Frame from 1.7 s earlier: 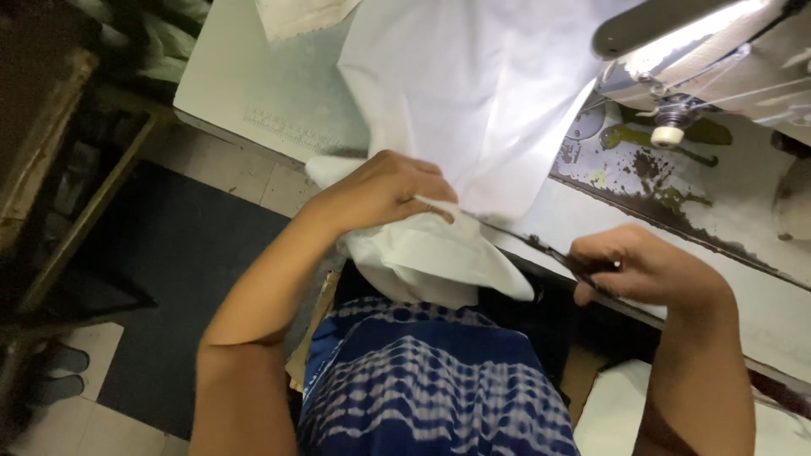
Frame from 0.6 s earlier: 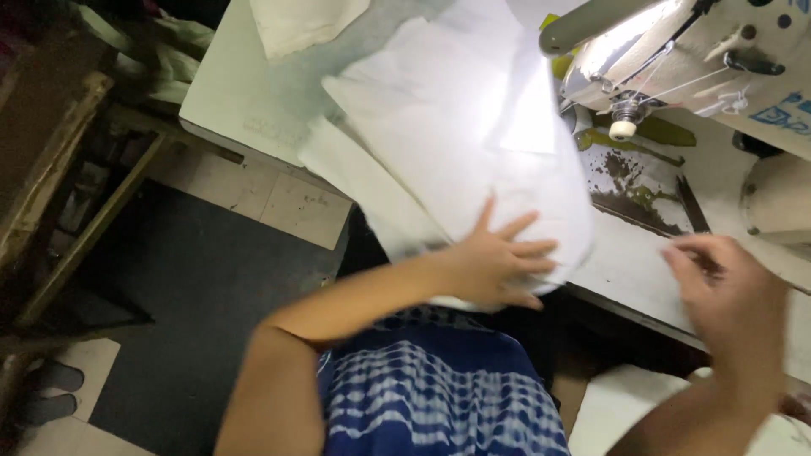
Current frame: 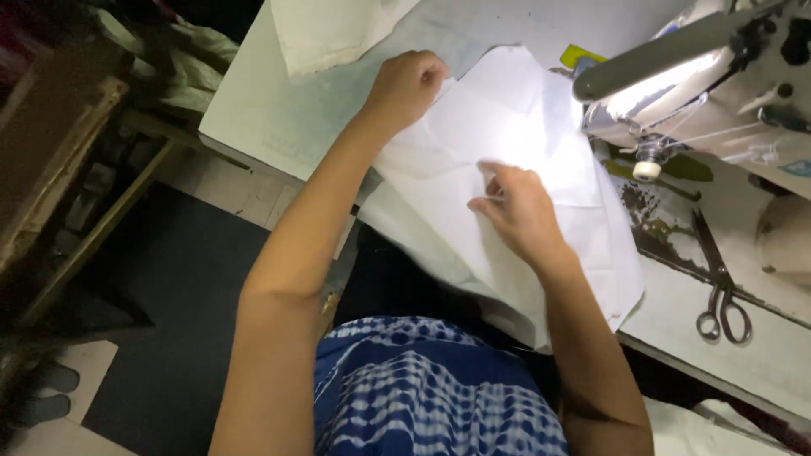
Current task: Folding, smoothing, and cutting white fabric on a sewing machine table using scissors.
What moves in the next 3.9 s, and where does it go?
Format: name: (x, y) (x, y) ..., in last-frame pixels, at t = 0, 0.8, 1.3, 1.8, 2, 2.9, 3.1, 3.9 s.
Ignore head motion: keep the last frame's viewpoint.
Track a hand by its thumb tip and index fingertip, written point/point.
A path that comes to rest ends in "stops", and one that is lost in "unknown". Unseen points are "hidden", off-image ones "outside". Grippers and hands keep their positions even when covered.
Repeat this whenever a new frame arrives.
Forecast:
dark metal scissors: (718, 279) (718, 279) (718, 279) (718, 279) (718, 279) hidden hidden (678, 280)
large white fabric piece: (507, 196) (493, 199) (478, 219) (463, 231) (441, 241) (374, 196) (406, 35) (427, 156)
left hand: (433, 79)/(444, 83) (433, 96)/(426, 95) (458, 119)/(467, 129) (474, 134)/(481, 132) (435, 122)/(440, 119) (209, 43)/(200, 76) (194, 66)/(201, 92) (323, 237)/(329, 239)
right hand: (472, 203)/(486, 181) (495, 92)/(494, 92) (481, 137)/(486, 135) (495, 204)/(508, 192) (519, 277)/(514, 262) (532, 73)/(514, 81) outside/(609, 6) (685, 327)/(681, 300)

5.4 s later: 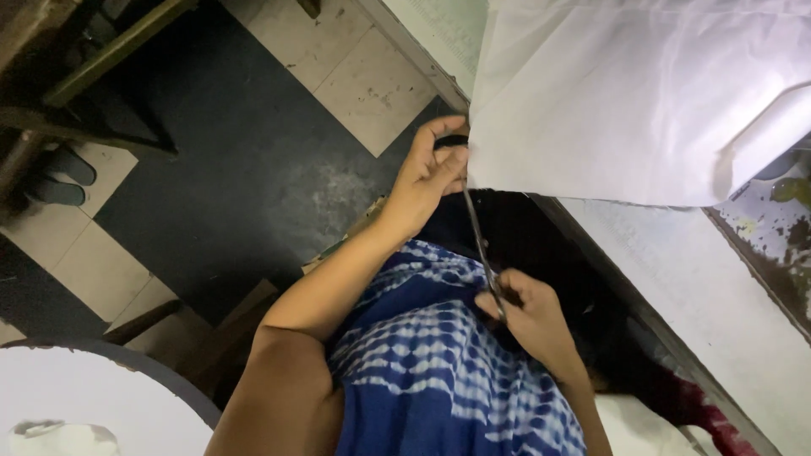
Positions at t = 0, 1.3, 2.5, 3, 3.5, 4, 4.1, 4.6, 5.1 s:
dark metal scissors: (485, 261) (661, 301) (770, 333) (770, 333) (766, 330) (766, 330) (766, 330) (766, 330) (759, 334)
large white fabric piece: (621, 99) (613, 110) (611, 110) (604, 110) (619, 117) (605, 114) (609, 112) (612, 119) (613, 124)
left hand: (464, 153)/(460, 121) (479, 162)/(463, 151) (468, 147)/(456, 154) (460, 157)/(446, 118) (473, 184)/(467, 146) (469, 195)/(459, 134) (469, 196)/(458, 135) (476, 179)/(464, 132) (478, 178)/(497, 175)
right hand: (479, 297)/(498, 305) (645, 347)/(636, 331) (726, 337)/(748, 369) (724, 330)/(739, 364) (530, 233)/(533, 218) (540, 179)/(529, 183) (511, 188)/(501, 185) (503, 199)/(488, 191) (737, 331)/(756, 321)

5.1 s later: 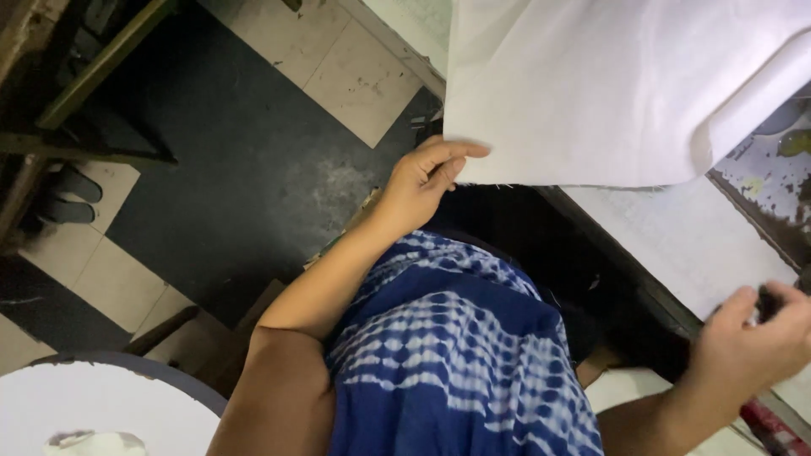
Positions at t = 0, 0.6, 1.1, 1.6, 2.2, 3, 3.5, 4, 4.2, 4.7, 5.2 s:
dark metal scissors: (773, 301) (770, 352) (533, 257) (522, 237) (679, 295) outside stops
large white fabric piece: (596, 89) (625, 105) (624, 107) (622, 100) (642, 94) (754, 395) outside stops
white fabric panel: hidden hidden hidden hidden hidden hidden hidden hidden outside (599, 20) (589, 64)
left hand: (462, 160)/(482, 155) (472, 159)/(492, 149) (491, 185)/(490, 144) (489, 180)/(491, 140) (487, 172)/(501, 143) (610, 102)/(646, 111) unknown
right hand: (751, 299)/(772, 287) (715, 371)/(728, 383) (519, 293)/(511, 297) (500, 276)/(497, 285) (655, 332)/(656, 319) (804, 423)/outside unknown

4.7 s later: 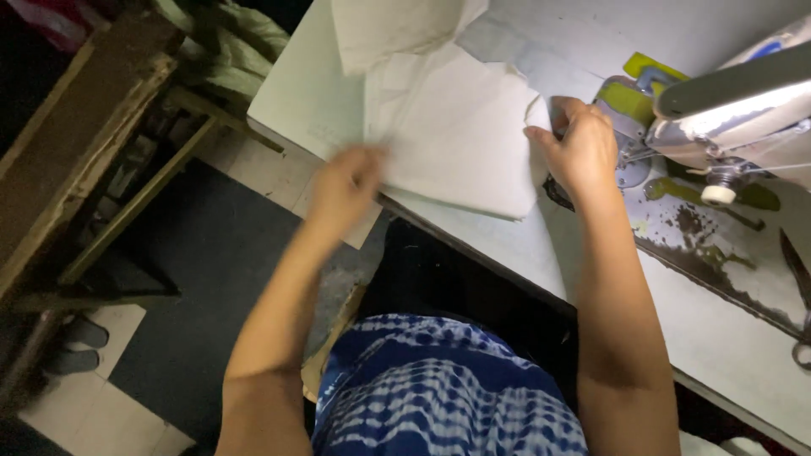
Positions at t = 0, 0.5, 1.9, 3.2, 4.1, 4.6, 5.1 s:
white fabric panel: (454, 137) (451, 166) (440, 106) (433, 110) (430, 108) (429, 110) (497, 185)
left hand: (385, 170)/(394, 163) (407, 107)/(389, 96) (402, 182)/(401, 177) (389, 152)/(390, 147) (420, 184)/(412, 181) (400, 148)/(398, 143) (521, 301)/(518, 295)
right hand: (531, 136)/(559, 109) (515, 256)/(491, 249) (558, 198)/(535, 200) (552, 201)/(531, 204) (552, 201)/(531, 204) (551, 202)/(532, 204) (576, 241)/(564, 222)

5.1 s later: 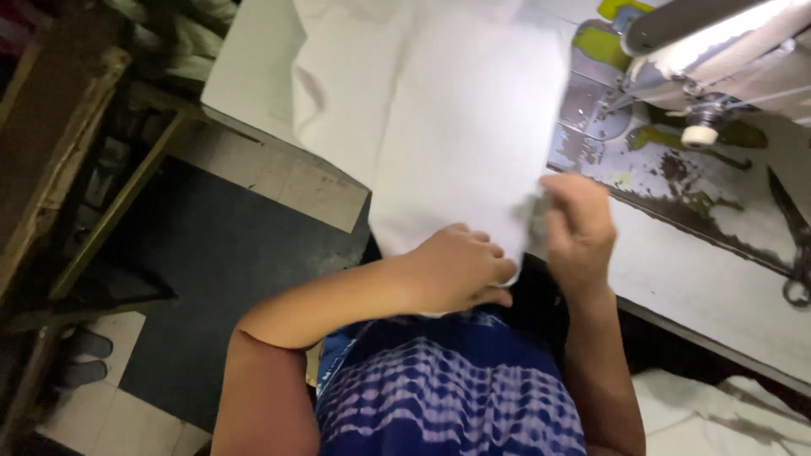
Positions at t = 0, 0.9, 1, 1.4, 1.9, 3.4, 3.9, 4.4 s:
white fabric panel: (469, 152) (476, 154) (476, 153) (479, 148) (476, 151) (497, 151) (507, 140) (516, 124)
left hand: (504, 271)/(501, 265) (576, 152)/(570, 132) (580, 156)/(571, 136) (578, 152)/(571, 137) (581, 146)/(596, 125) (581, 166)/(599, 126) (597, 143)/(596, 115) (566, 198)/(586, 162)
right hand: (556, 203)/(541, 184) (623, 172)/(595, 149) (625, 166)/(596, 149) (575, 175)/(600, 150) (563, 187)/(567, 174) (639, 138)/(606, 126) (648, 144)/(618, 127) (659, 180)/(634, 165)

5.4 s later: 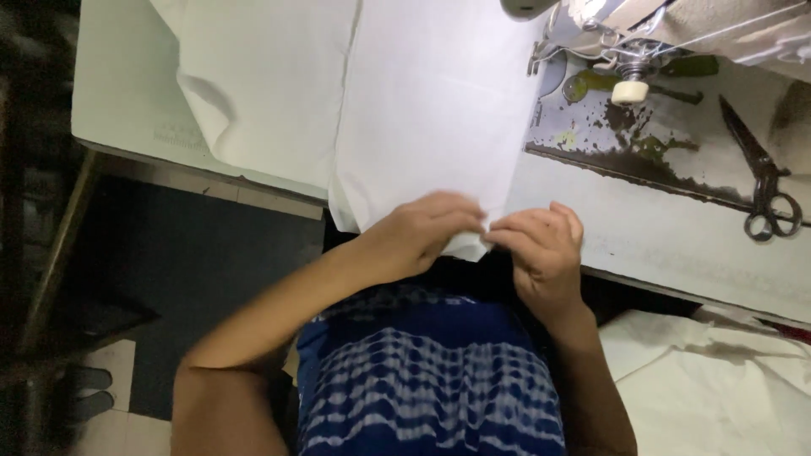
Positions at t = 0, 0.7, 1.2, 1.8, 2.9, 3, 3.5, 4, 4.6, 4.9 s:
white fabric panel: (431, 108) (443, 36) outside (448, 5) stops
white fabric panel: (264, 82) (264, 82) (264, 82) (281, 119) (400, 136) (402, 134) (397, 164) hidden (383, 188) (421, 163)
left hand: (458, 232)/(486, 236) (500, 139)/(489, 111) outside (343, 149)/(334, 134) (491, 173)/(514, 133) (493, 169)/(514, 129) (447, 158)/(447, 63) unknown
right hand: (509, 232)/(488, 237) (526, 190)/(503, 172) (528, 189)/(506, 173) (526, 194)/(501, 180) (559, 123)/(527, 108) (556, 119)/(530, 104) (492, 155)/(489, 148) outside/(716, 369) (451, 313)/(442, 297) (515, 172)/(502, 156)

